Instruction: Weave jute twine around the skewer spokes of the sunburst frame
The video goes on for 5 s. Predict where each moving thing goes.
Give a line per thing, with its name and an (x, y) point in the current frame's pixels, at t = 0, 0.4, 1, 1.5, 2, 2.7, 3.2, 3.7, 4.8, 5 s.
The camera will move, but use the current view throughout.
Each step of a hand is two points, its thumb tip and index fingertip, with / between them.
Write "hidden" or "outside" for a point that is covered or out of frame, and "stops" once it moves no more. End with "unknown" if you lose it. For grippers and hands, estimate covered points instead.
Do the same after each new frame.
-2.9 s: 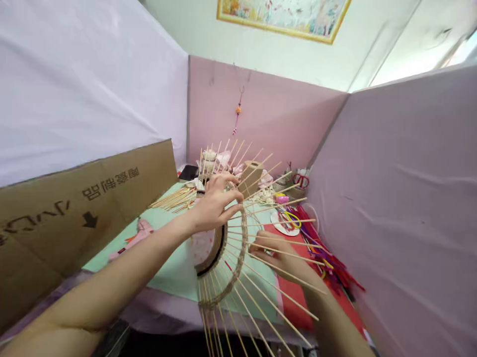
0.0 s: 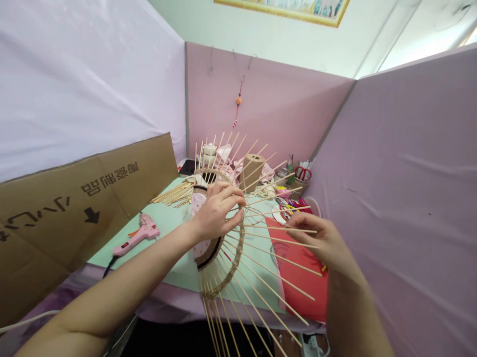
jute twine strand: (268, 217) (284, 204) (264, 233) (251, 225) (247, 230) (245, 232) (272, 241) (281, 228) (253, 243) (250, 238)
left hand: (241, 209)/(245, 208) (243, 209)/(246, 208) (240, 207)/(243, 205) (241, 209)/(243, 206) (229, 208)/(242, 203) (232, 217)/(242, 214) (239, 215)/(240, 215) stops
right hand: (285, 230)/(289, 232) (316, 204)/(316, 194) (277, 245)/(270, 245) (255, 226)/(250, 220) (247, 229)/(242, 228) (245, 234)/(242, 231) (295, 258)/(295, 260) (315, 238)/(312, 240) (236, 267)/(223, 273) (251, 255)/(242, 242)

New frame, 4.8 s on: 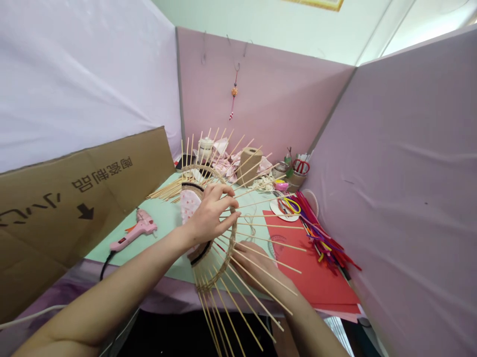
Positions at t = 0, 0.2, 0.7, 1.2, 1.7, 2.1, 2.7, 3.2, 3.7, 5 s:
skewer sunburst frame: (212, 226) (213, 225) (211, 222) (212, 222) (212, 222) (209, 222) (209, 222) (206, 223) (206, 223) (216, 202)
jute twine strand: (250, 236) (247, 231) (240, 233) (242, 236) (242, 234) (250, 240) (271, 245) (249, 256) (246, 249) (278, 215)
left hand: (237, 211)/(236, 210) (236, 210)/(236, 209) (233, 214)/(239, 204) (232, 227)/(244, 222) (226, 219)/(241, 223) (225, 218)/(235, 225) (222, 219)/(235, 224) (221, 219)/(234, 222) (224, 229)/(234, 229) (234, 175)/(230, 178)
right hand: (233, 260)/(220, 265) (247, 248)/(239, 235) (240, 233)/(234, 231) (240, 233)/(237, 231) (241, 236)/(237, 233) (257, 249)/(256, 252) (302, 267)/(295, 257) (260, 271)/(254, 269) (229, 277)/(223, 281) (292, 222)/(291, 223)

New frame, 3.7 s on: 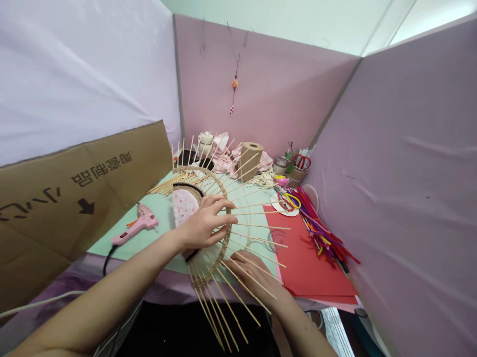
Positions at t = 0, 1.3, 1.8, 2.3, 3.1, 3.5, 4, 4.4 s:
skewer sunburst frame: (206, 218) (217, 196) (208, 212) (207, 210) (211, 209) (207, 202) stops
jute twine strand: (247, 243) (279, 210) (317, 203) (328, 157) (260, 176) (240, 181) (235, 181) (271, 164)
left hand: (225, 224)/(235, 223) (235, 170)/(231, 173) (219, 194)/(216, 195) (226, 198)/(222, 201) (232, 196)/(230, 200) (227, 197)/(227, 201) stops
right hand: (230, 270)/(224, 274) (293, 217)/(292, 218) (342, 201)/(343, 198) (397, 101)/(400, 110) unknown

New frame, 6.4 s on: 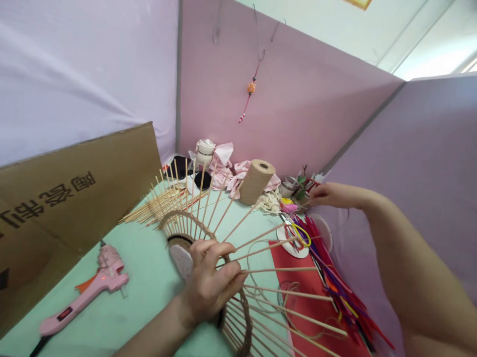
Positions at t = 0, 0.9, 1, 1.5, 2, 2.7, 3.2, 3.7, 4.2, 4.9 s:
jute twine spool: (256, 182) (256, 182) (256, 182) (256, 182) (256, 182) (284, 186) (255, 202) (251, 182) (252, 188) (252, 188)
jute twine strand: (277, 228) (246, 249) (249, 229) (258, 242) (278, 239) (263, 297) stops
right hand: (307, 205)/(317, 208) (239, 223)/(238, 224) (242, 206)/(239, 209) (268, 155)/(265, 155) (296, 171)/(296, 176) (286, 180)/(293, 171) (262, 187)/(268, 182) (246, 172)/(258, 167) (269, 174)/(273, 168) (274, 175)/(274, 185)

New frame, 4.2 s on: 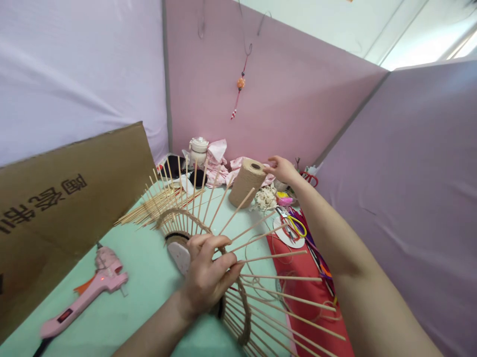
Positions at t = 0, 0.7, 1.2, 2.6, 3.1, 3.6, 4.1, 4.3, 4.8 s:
jute twine strand: (261, 283) (263, 284) (265, 283) (260, 274) (268, 231) (263, 241) (248, 239) (248, 228) (269, 206)
right hand: (263, 169)/(267, 162) (268, 170)/(269, 179) (257, 156)/(259, 164) (254, 159)/(252, 161) (290, 204)/(290, 202) (253, 205)/(254, 207) (222, 196)/(224, 202) (230, 175)/(232, 181) (287, 152)/(281, 161)

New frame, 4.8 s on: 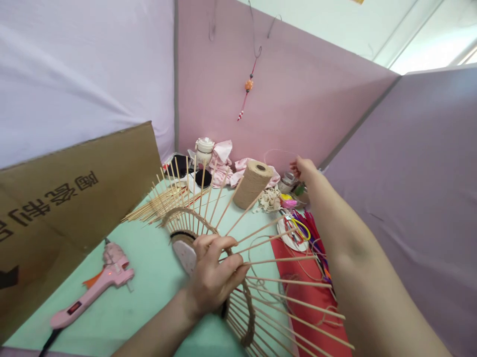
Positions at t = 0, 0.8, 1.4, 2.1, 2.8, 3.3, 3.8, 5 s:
skewer sunburst frame: (212, 261) (218, 281) (221, 288) (226, 302) (228, 293) (234, 277) (234, 276) (223, 270)
jute twine strand: (274, 208) (269, 253) (255, 287) (256, 289) (248, 304) (260, 288) (261, 299) (247, 285)
left hand: (241, 259)/(240, 264) (245, 263)/(239, 260) (228, 270)/(240, 263) (245, 284)/(252, 273) (231, 274)/(243, 263) (243, 257)/(251, 248) (239, 265)/(257, 256) (236, 265)/(235, 251)
right hand: (292, 154)/(285, 163) (294, 242)/(285, 229) (255, 294)/(250, 290) (244, 300)/(246, 290) (249, 304)/(243, 290) (255, 285)/(247, 277) (255, 302)/(249, 290) (243, 289)/(238, 274)

